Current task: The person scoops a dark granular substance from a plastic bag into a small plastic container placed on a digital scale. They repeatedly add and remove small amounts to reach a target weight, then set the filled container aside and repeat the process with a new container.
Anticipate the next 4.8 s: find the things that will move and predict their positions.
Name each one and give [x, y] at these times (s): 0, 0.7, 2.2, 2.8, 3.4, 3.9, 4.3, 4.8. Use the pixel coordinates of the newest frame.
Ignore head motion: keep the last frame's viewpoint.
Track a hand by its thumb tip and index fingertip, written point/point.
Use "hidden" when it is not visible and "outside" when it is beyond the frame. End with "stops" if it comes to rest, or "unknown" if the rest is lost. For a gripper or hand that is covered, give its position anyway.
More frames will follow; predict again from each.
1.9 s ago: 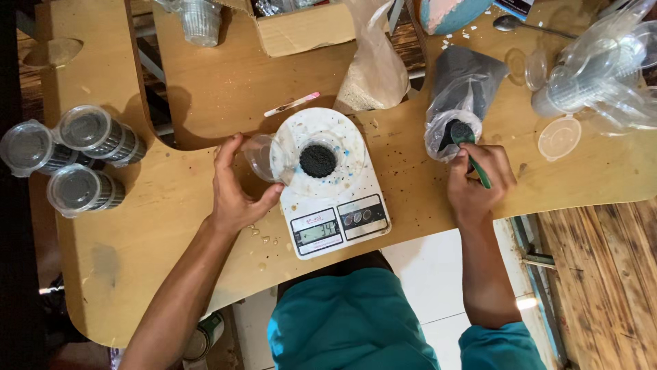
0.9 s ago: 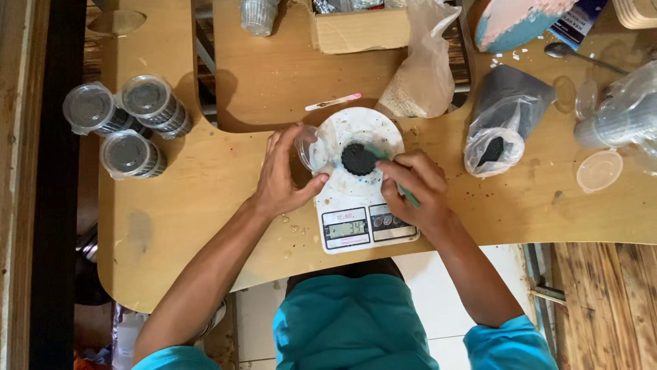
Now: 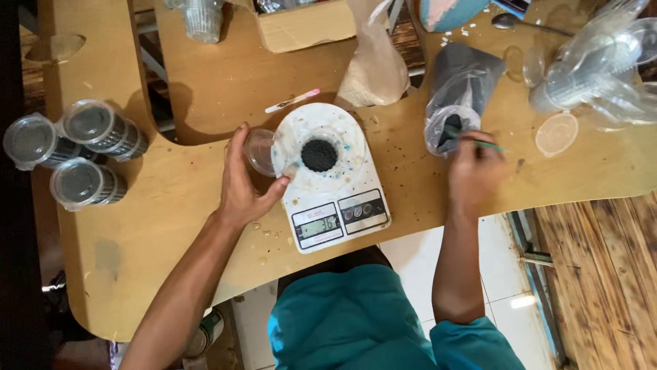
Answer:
green plastic spoon: [471, 140] [460, 138] [483, 171] [373, 153] [354, 161] [495, 133] [502, 139] [467, 127]
right hand: [472, 137]/[464, 138] [453, 132]/[451, 123] [477, 163]/[472, 163] [369, 143]/[364, 150] [354, 160]/[339, 162] [485, 129]/[477, 127] [498, 134]/[490, 136] [461, 124]/[453, 121]

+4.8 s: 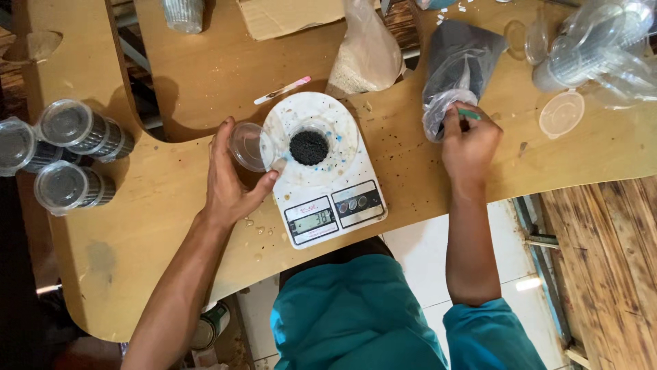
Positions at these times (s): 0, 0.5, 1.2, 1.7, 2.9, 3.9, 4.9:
green plastic spoon: [463, 113] [461, 118] [460, 137] [463, 157] [371, 143] [464, 124] [461, 118]
left hand: [275, 176]/[228, 124] [274, 176]/[226, 124] [275, 176]/[229, 125] [279, 174]/[235, 124] [282, 176]/[245, 123] [279, 177]/[238, 125] [279, 174]/[235, 122]
right hand: [457, 110]/[448, 107] [454, 111]/[448, 101] [452, 129]/[448, 119] [455, 153]/[451, 142] [362, 144]/[349, 137] [457, 102]/[448, 130] [446, 114]/[449, 105]

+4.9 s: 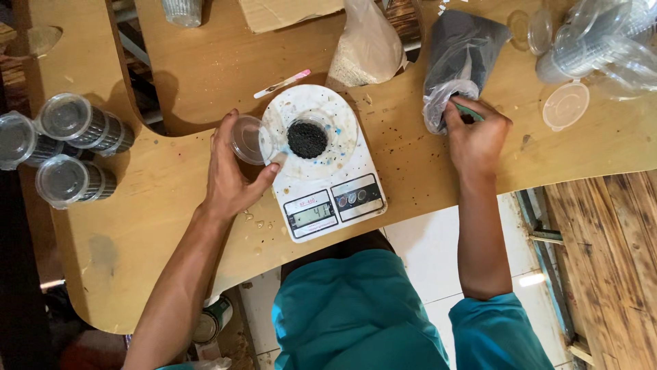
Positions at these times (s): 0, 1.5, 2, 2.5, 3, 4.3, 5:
green plastic spoon: [463, 110] [467, 138] [411, 150] [331, 148] [373, 126] [462, 106] [467, 113]
left hand: [278, 167]/[233, 114] [277, 167]/[235, 116] [280, 167]/[243, 118] stops
right hand: [448, 106]/[450, 97] [453, 129]/[456, 125] [393, 139]/[395, 136] [320, 140]/[314, 139] [362, 125]/[355, 117] [454, 102]/[450, 98] [456, 108]/[452, 105]

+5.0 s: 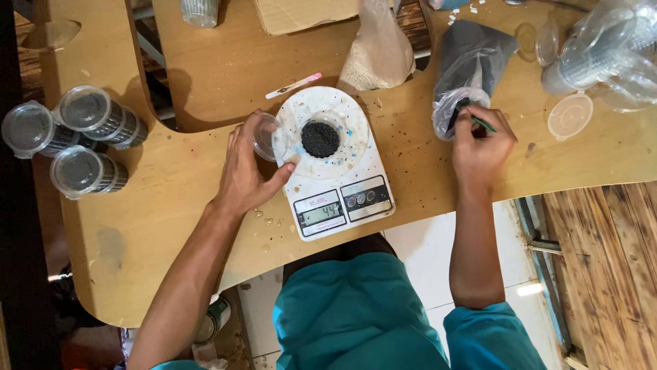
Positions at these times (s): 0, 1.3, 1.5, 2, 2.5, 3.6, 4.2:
green plastic spoon: [475, 118] [376, 148] [348, 153] [347, 154] [469, 128] [467, 121] [466, 121]
right hand: [464, 113]/[461, 110] [368, 142]/[363, 138] [343, 150]/[337, 147] [342, 153]/[332, 147] [455, 126]/[449, 127] [457, 118]/[454, 110] [457, 118]/[455, 111]

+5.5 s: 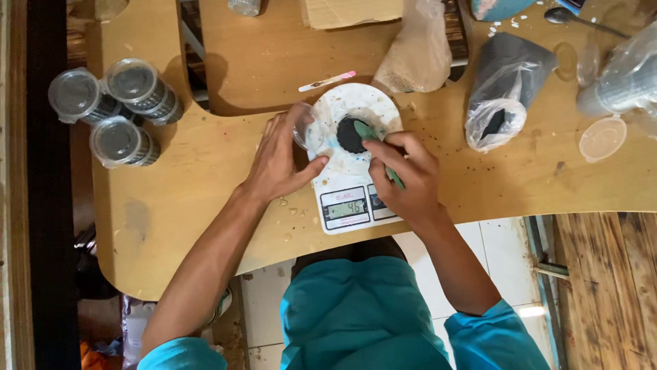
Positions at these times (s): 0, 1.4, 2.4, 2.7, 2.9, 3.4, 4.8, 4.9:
green plastic spoon: [379, 154] [500, 133] [502, 133] [502, 138] [507, 147] [483, 158] [508, 148] [505, 145]
right hand: [381, 150]/[367, 146] [494, 130]/[493, 121] [493, 127]/[492, 117] [491, 136]/[492, 126] [497, 146]/[499, 136] [474, 151]/[471, 145] [505, 140]/[497, 139] [498, 142]/[492, 137]

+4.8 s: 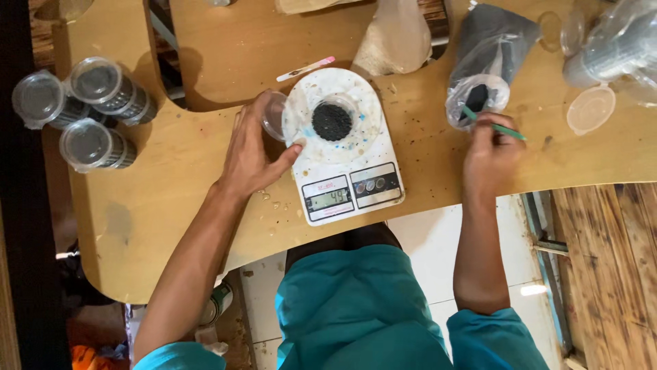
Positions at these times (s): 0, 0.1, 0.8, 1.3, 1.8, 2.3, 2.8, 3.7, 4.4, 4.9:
green plastic spoon: [491, 125] [487, 123] [482, 112] [482, 115] [485, 135] [362, 140] [421, 122] [500, 131] [475, 111] [475, 111]
right hand: [487, 117]/[479, 117] [481, 120]/[474, 115] [474, 110]/[472, 101] [474, 113]/[474, 104] [474, 133]/[473, 125] [363, 139]/[354, 130] [410, 121]/[406, 114] [488, 131]/[489, 125] [468, 124]/[500, 93] [335, 155]/[328, 118]

